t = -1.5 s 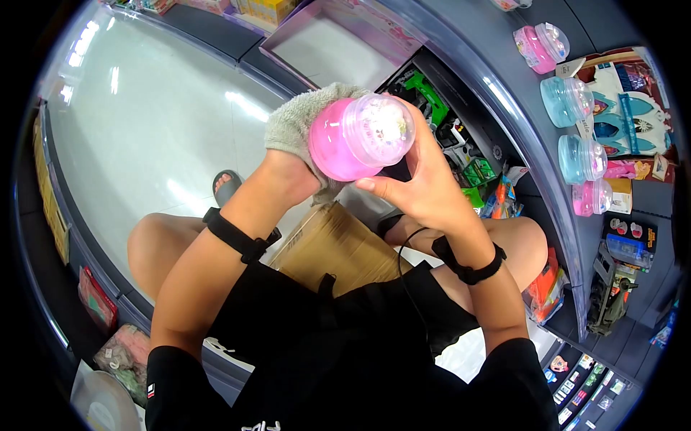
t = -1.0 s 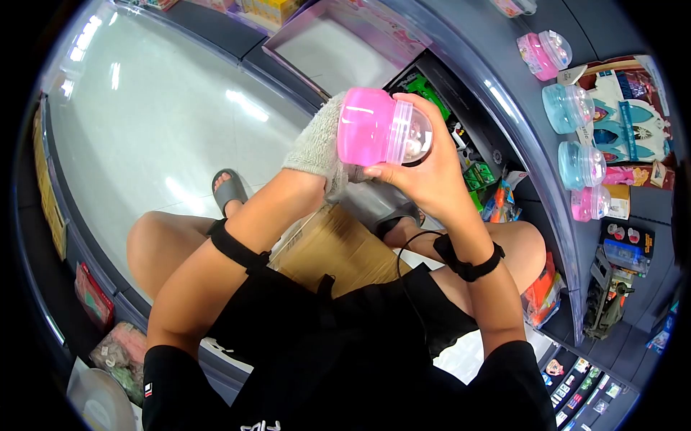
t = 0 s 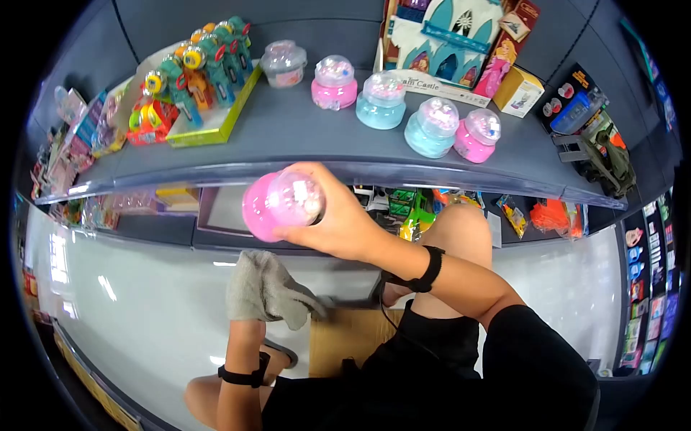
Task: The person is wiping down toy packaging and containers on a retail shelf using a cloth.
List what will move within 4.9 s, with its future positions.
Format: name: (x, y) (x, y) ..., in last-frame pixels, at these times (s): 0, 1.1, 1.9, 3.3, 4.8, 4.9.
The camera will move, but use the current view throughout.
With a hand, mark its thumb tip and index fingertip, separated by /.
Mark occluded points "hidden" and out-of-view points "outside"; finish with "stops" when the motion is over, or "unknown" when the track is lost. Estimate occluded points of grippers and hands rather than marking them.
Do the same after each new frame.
gray cleaning cloth: (268, 291) (303, 244) (295, 278) (323, 276) (308, 289) (308, 289)
pink jar with clear dome lid: (283, 204) (322, 187) (275, 249) (338, 218) (232, 253) (197, 261)
left hand: (248, 263)/(260, 251) (276, 243)/(280, 249) (235, 257)/(255, 241) (296, 314)/(293, 304) (232, 279)/(217, 236) (201, 279)/(187, 242)
right hand: (278, 236)/(286, 174) (310, 199)/(311, 147) (281, 277)/(257, 220) (320, 237)/(332, 205) (418, 112)/(437, 87) (424, 112)/(444, 85)

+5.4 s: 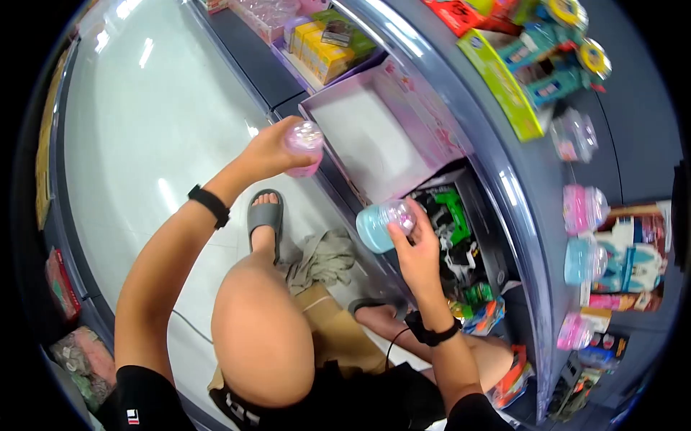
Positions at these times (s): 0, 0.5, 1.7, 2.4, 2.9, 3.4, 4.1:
pink jar with clear dome lid: (303, 148) (350, 118) (367, 90) stops
blue jar with clear dome lid: (385, 224) (378, 138) (374, 122) (386, 112) stops
blue jar with clear dome lid: (584, 261) (584, 261) (584, 261) (584, 261) (584, 261) (584, 261) (593, 279)
left hand: (308, 152)/(297, 119) (339, 129)/(347, 102) (319, 132)/(320, 118) (325, 136)/(326, 126) (373, 163)/(356, 167) (596, 309)/(609, 282) (588, 297)/(616, 273)
right hand: (393, 221)/(408, 196) (373, 135)/(390, 118) (372, 101)/(387, 82) (390, 137)/(409, 123) (535, 356)/(539, 337) (578, 338)/(594, 338) (570, 333)/(588, 339)

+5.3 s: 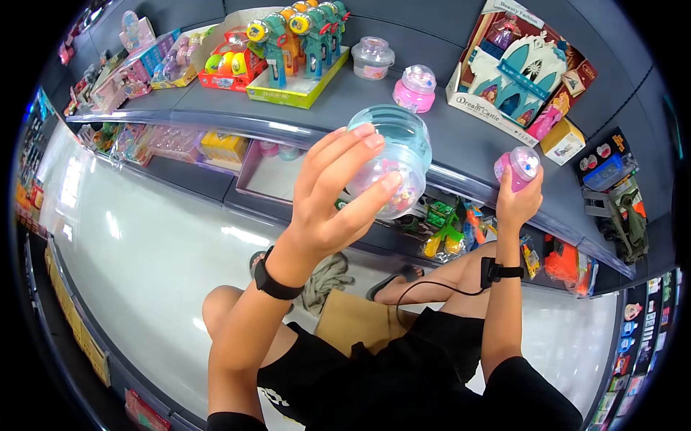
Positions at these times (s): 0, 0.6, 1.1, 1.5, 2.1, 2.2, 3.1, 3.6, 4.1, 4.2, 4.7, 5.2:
blue jar with clear dome lid: (389, 159) (360, 139) (329, 136) (324, 142) (343, 140) (341, 138) (248, 179) (254, 167) (258, 159) stops
pink jar with clear dome lid: (517, 168) (516, 169) (513, 168) (515, 169) (523, 173) (520, 170) (306, 192) (289, 171) (281, 165) stops
left hand: (380, 179)/(395, 176) (383, 175)/(341, 137) (362, 171)/(325, 127) (351, 168)/(291, 119) (340, 158)/(301, 112) (337, 159)/(298, 111) (249, 182)/(239, 157) (261, 169)/(251, 152) (257, 166)/(244, 154) (254, 166)/(244, 154) (220, 186)/(230, 186) (273, 132)/(282, 115)
right hand: (507, 164)/(537, 160) (508, 165)/(536, 161) (508, 166)/(535, 162) (509, 165)/(536, 161) (515, 168)/(552, 158) (517, 165)/(551, 154) (302, 192)/(316, 180) (283, 175)/(295, 156) (275, 181)/(283, 169) (277, 182)/(287, 170) (362, 169)/(351, 176) (435, 88)/(455, 65)

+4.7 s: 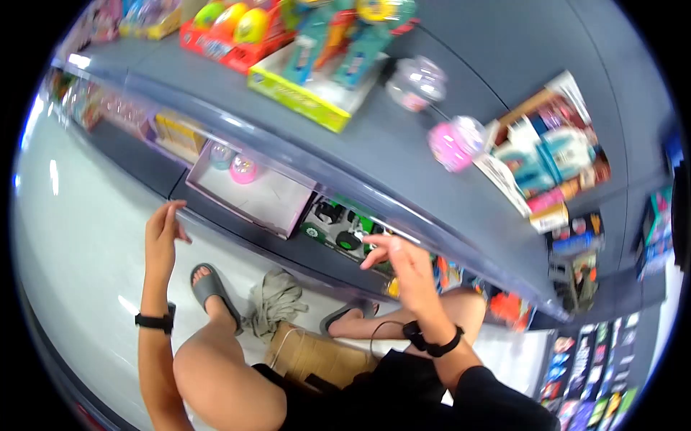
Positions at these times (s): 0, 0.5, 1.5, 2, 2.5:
pink jar with clear dome lid: (458, 143) (458, 143) (455, 152) (459, 169) (364, 210)
clear jar with dome lid: (417, 84) (417, 84) (421, 92) (450, 142) (122, 320)
left hand: (175, 201)/(188, 201) (318, 194)/(331, 157) (446, 117)/(444, 75) (470, 200)/(486, 112) (132, 333)/(102, 311)
right hand: (390, 237)/(366, 235) (497, 164)/(515, 140) (456, 173)/(480, 135) (461, 168)/(484, 139) (352, 260)/(413, 177)

